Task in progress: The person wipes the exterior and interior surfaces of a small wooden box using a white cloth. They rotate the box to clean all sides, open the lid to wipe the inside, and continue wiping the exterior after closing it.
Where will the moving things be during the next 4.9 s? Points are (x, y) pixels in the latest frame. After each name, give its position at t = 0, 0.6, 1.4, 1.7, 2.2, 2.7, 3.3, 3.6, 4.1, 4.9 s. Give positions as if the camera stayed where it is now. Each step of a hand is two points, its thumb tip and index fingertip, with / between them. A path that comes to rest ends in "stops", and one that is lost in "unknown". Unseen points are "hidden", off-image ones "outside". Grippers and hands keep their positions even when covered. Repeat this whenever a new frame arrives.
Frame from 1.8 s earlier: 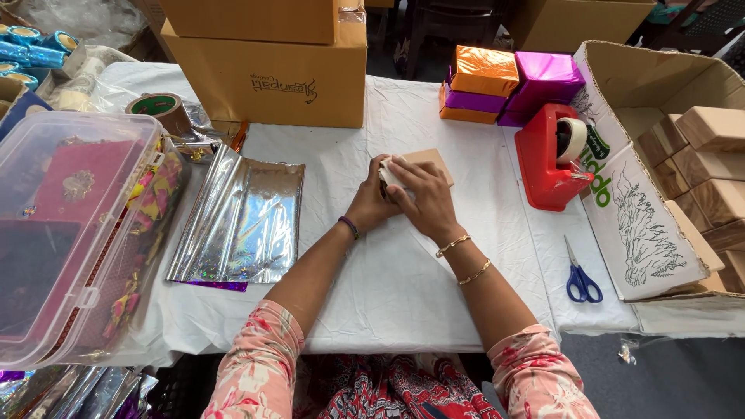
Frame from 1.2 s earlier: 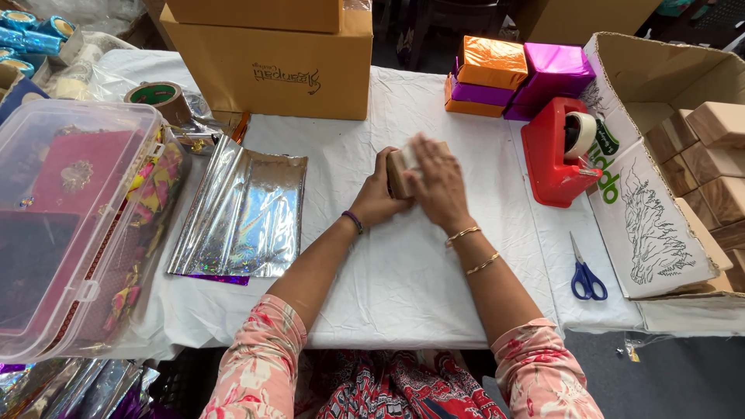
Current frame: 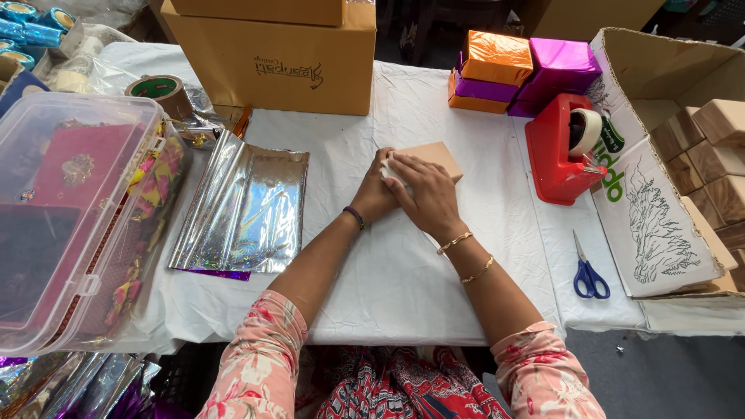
white cloth: (389, 168) (422, 155) (390, 169) (422, 159) (418, 173) (405, 172) (409, 159) (405, 164) (395, 173) (444, 157)
right hand: (391, 177)/(397, 157) (415, 164)/(426, 146) (394, 180)/(395, 158) (418, 165)/(423, 154) (413, 170)/(416, 164) (398, 181)/(411, 157) (412, 172)/(419, 146) (411, 173)/(415, 152) (401, 176)/(400, 158) (439, 156)/(448, 139)

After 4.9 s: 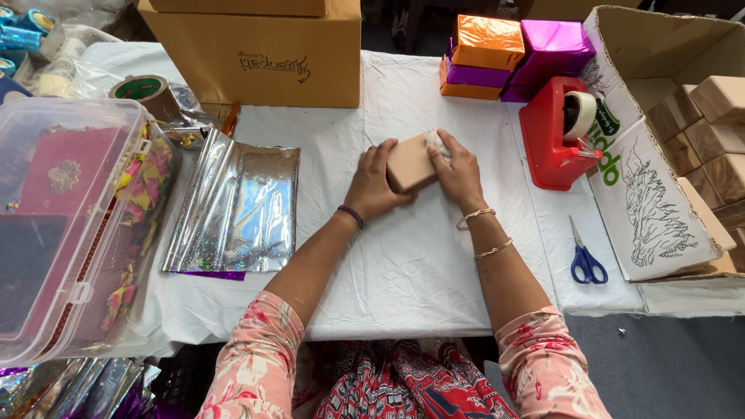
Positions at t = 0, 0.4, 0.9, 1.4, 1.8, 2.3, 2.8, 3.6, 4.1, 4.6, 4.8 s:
white cloth: (435, 145) (443, 125) (407, 148) (409, 151) (429, 141) (419, 147) (412, 153) (420, 146) (430, 137) (448, 126) (473, 115)
left hand: (413, 197)/(395, 138) (422, 176)/(403, 147) (414, 183)/(403, 162) (412, 190)/(404, 167) (413, 192)/(405, 167) (411, 191)/(402, 165) (412, 192)/(404, 165) (411, 191)/(402, 167) (413, 190)/(402, 166) (426, 186)/(420, 151) (408, 157)/(405, 142)
right hand: (431, 145)/(439, 127) (447, 128)/(447, 110) (417, 148)/(417, 128) (411, 152)/(408, 137) (433, 142)/(431, 125) (423, 146)/(422, 131) (415, 154)/(412, 139) (426, 143)/(421, 129) (436, 136)/(431, 123) (462, 123)/(447, 126) (479, 118)/(467, 112)

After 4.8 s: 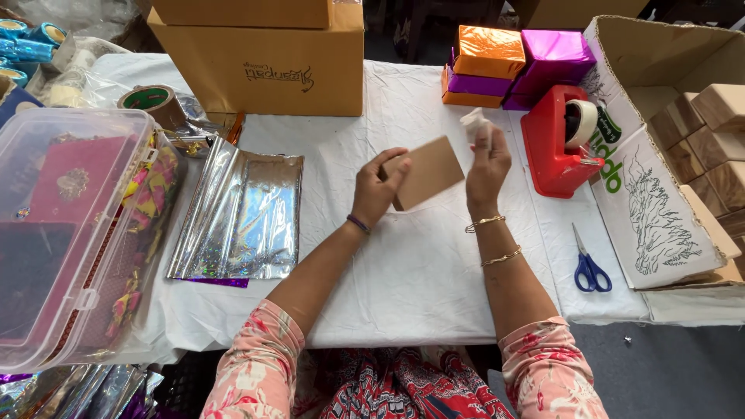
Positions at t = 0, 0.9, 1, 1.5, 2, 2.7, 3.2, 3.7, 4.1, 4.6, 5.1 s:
small wooden box: (424, 172) (414, 164) (415, 159) (401, 149) (394, 154) (398, 158) (389, 152) (386, 152) (395, 156) (389, 152) (417, 172)
white cloth: (475, 126) (442, 148) (449, 137) (425, 141) (416, 156) (419, 164) (411, 178) (403, 182) (412, 168) (409, 166) (450, 136)
left hand: (412, 166)/(409, 152) (386, 153)/(393, 147) (385, 153)/(389, 141) (384, 154)/(394, 141) (382, 145)/(391, 145) (378, 148)/(391, 150) (370, 144)/(385, 148) (368, 144)/(383, 150) (379, 149)/(390, 154) (379, 148)/(386, 152) (409, 161)/(410, 158)
right hand: (481, 128)/(469, 123) (439, 149)/(435, 136) (452, 139)/(445, 127) (431, 153)/(428, 136) (420, 166)/(418, 153) (425, 171)/(421, 161) (416, 181)/(411, 171) (409, 186)/(406, 176) (418, 173)/(416, 163) (415, 171)/(412, 160) (454, 137)/(451, 131)

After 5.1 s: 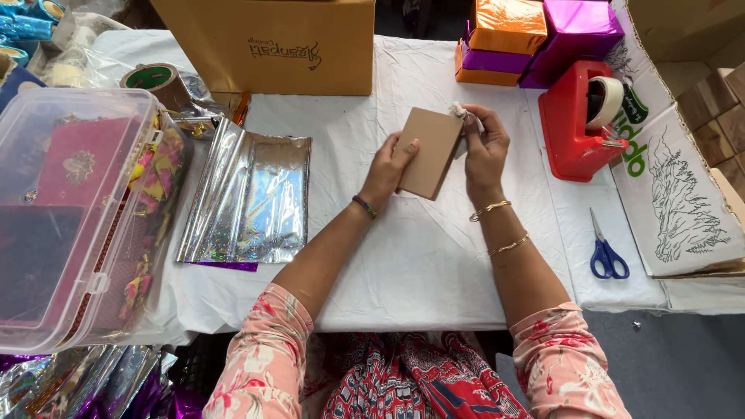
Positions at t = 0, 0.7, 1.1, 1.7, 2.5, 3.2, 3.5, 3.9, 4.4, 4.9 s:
white cloth: (462, 114) (444, 147) (471, 113) (408, 147) (451, 120) (406, 150) (403, 152) (423, 149) (405, 161) (425, 151)
left hand: (418, 141)/(419, 138) (427, 169)/(414, 133) (431, 163)/(410, 140) (422, 173)/(411, 155) (422, 185)/(408, 157) (417, 184)/(403, 165) (416, 182)/(408, 157) stops
right hand: (467, 116)/(464, 109) (433, 166)/(431, 132) (464, 127)/(467, 97) (413, 155)/(412, 129) (431, 144)/(440, 117) (408, 169)/(405, 140) (402, 170)/(403, 144) (431, 148)/(428, 140) (415, 160)/(411, 154) (423, 154)/(421, 148)

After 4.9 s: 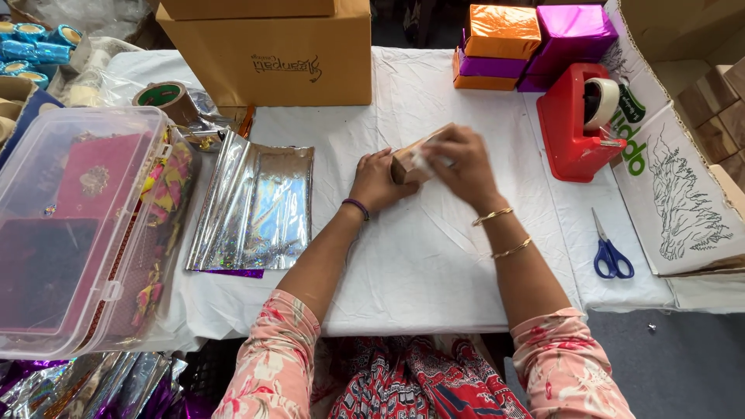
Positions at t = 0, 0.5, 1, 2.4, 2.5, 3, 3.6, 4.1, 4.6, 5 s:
small wooden box: (425, 154) (425, 155) (427, 154) (425, 146) (425, 146) (447, 155) (435, 165) stops
white cloth: (424, 157) (443, 143) (452, 139) (468, 131) (471, 132) (455, 143) (438, 157) (453, 147) stops
left hand: (418, 191)/(408, 166) (419, 189)/(407, 165) (420, 190)/(406, 166) (423, 165)/(405, 132) (423, 167)/(404, 135) (424, 185)/(414, 159) (429, 191)/(420, 173) (430, 192)/(421, 171) (428, 195)/(415, 178) (424, 198)/(421, 161)
right hand: (421, 160)/(420, 154) (435, 142)/(436, 139) (445, 134)/(446, 131) (460, 125)/(459, 110) (460, 126)/(464, 106) (405, 165)/(401, 141) (443, 144)/(437, 130) (449, 139)/(445, 126) (447, 139)/(443, 129) (444, 143)/(440, 134)

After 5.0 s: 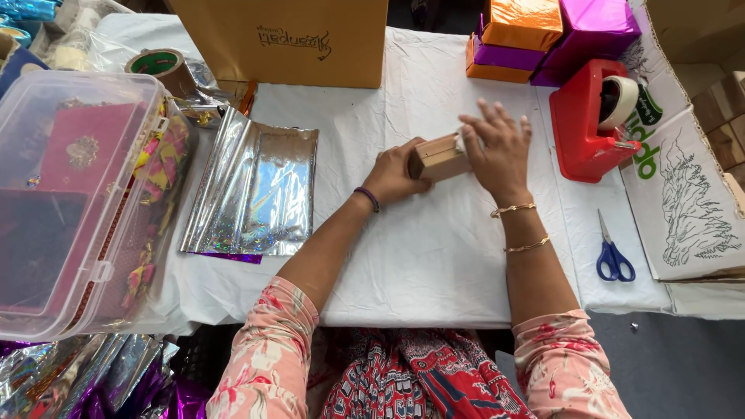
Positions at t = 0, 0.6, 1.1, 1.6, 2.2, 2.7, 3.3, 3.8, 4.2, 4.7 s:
small wooden box: (445, 156) (454, 153) (447, 155) (449, 156) (448, 156) (457, 157) (447, 156) (440, 157) (441, 155) (429, 126)
white cloth: (461, 141) (413, 164) (427, 157) (448, 144) (477, 130) (440, 160) (432, 152) (446, 139) (444, 141) (341, 369)
left hand: (431, 188)/(429, 149) (434, 183)/(427, 153) (437, 182)/(428, 151) (438, 184)/(429, 156) (440, 185)/(433, 153) (451, 181)/(441, 161) (447, 177)/(437, 162) (448, 179)/(437, 160) (449, 178)/(439, 157) (428, 159)/(416, 130)
right hand: (456, 131)/(451, 121) (424, 149)/(420, 132) (437, 138)/(433, 122) (449, 133)/(445, 117) (476, 119)/(463, 122) (437, 145)/(441, 146) (442, 137)/(439, 125) (452, 128)/(449, 121) (452, 129)/(449, 127) outside/(355, 400)

